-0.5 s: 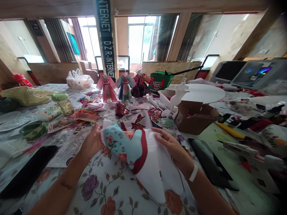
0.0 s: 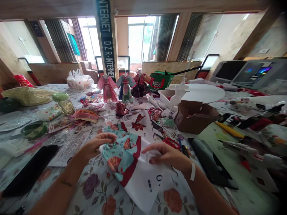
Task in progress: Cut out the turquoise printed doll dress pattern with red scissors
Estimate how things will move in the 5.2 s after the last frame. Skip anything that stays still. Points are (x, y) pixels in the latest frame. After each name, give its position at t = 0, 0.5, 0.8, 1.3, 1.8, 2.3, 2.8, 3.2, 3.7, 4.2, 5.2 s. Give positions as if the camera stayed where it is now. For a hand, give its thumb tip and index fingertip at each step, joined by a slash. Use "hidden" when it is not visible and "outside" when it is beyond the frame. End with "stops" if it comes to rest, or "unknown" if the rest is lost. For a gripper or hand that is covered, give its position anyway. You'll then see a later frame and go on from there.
turquoise and white printed pattern fabric: (135, 155) (129, 146) (130, 147) (128, 165) (129, 142) (130, 141) (129, 136) (128, 137) (126, 142) (128, 134) (127, 133)
red-handled scissors: (169, 142) (169, 142) (169, 142) (169, 142) (169, 142) (169, 142) (169, 142) (169, 142) (169, 142) (169, 140) (168, 136)
right hand: (149, 157)/(143, 149) (146, 148)/(144, 131) (150, 181)/(135, 169) (154, 187)/(139, 180) (145, 142)/(145, 133) (139, 149)/(141, 153) (141, 143)/(142, 148) (138, 147)/(138, 140) (143, 141)/(142, 145) (160, 133)/(158, 133) (166, 133)/(167, 133)

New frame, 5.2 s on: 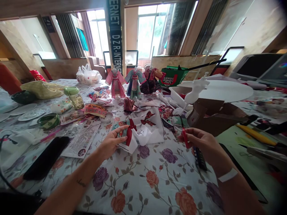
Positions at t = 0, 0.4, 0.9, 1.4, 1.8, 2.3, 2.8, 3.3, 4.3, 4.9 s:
red-handled scissors: (185, 137) (156, 149) (159, 142) (162, 141) (161, 141) (155, 155) (148, 157) (145, 154) stops
left hand: (128, 136)/(129, 126) (132, 139)/(133, 136) (137, 143)/(142, 143) (145, 141)/(146, 141) (143, 143)/(145, 141) (131, 132)/(131, 124) (137, 138)/(137, 129) (136, 138)/(135, 128) stops
right hand: (180, 133)/(180, 134) (146, 149)/(147, 150) (148, 141)/(155, 143) (150, 140)/(156, 142) (150, 139)/(154, 142) (145, 152)/(150, 164) (138, 152)/(144, 163) (135, 150)/(139, 162) (135, 150)/(142, 163) (136, 149)/(144, 162)

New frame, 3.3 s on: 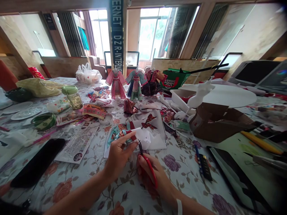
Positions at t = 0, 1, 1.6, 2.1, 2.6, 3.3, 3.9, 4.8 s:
turquoise and white printed pattern fabric: (137, 132) (137, 133) (137, 133) (138, 135) (137, 155) (135, 142) (136, 140) (138, 138)
red-handled scissors: (147, 162) (148, 163) (148, 164) (169, 158) (191, 187) (175, 163) (177, 166) (158, 167)
left hand: (137, 143)/(136, 132) (138, 143)/(136, 133) (138, 143)/(136, 132) (123, 131)/(128, 134) (143, 140)/(149, 134) (110, 125)/(111, 125) unknown
right hand: (136, 157)/(140, 170) (136, 158)/(143, 171) (137, 156)/(145, 170) (157, 155)/(170, 163) (188, 199)/(197, 196) (165, 166)/(179, 172) (164, 169)/(180, 170) (146, 165)/(161, 172)

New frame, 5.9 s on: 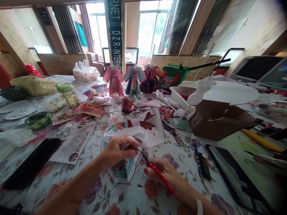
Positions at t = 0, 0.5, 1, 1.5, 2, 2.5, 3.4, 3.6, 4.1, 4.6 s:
right hand: (142, 167)/(153, 177) (142, 167)/(153, 177) (143, 169)/(152, 178) (143, 167)/(154, 178) (142, 167)/(156, 178) (142, 167)/(159, 176) (141, 168)/(151, 176) stops

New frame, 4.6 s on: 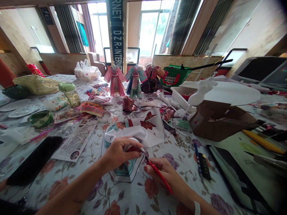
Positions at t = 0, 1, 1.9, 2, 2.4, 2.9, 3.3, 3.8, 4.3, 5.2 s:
red-handled scissors: (154, 168) (161, 165) (156, 167) stops
left hand: (142, 154)/(143, 148) (131, 134)/(131, 129) (137, 148)/(136, 145) (138, 148)/(136, 145) (138, 148)/(138, 143) (139, 150)/(139, 144) (140, 153)/(140, 145) stops
right hand: (141, 167)/(152, 177) (147, 162)/(163, 172) (142, 165)/(158, 174) (142, 165)/(159, 173) (144, 162)/(158, 174) (144, 165)/(157, 177) stops

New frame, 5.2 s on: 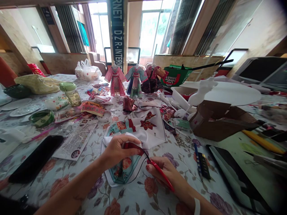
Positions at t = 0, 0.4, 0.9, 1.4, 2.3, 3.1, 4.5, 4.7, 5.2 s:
left hand: (140, 152)/(140, 144) (140, 150)/(140, 144) (140, 150)/(140, 143) (139, 149)/(140, 144) (140, 153)/(142, 147) (140, 153)/(142, 146) (142, 157)/(144, 149) stops
right hand: (144, 164)/(157, 176) (144, 164)/(158, 175) (144, 164)/(157, 175) (144, 163)/(157, 174) (143, 165)/(153, 174) (143, 164)/(157, 176) (141, 169)/(152, 175) stops

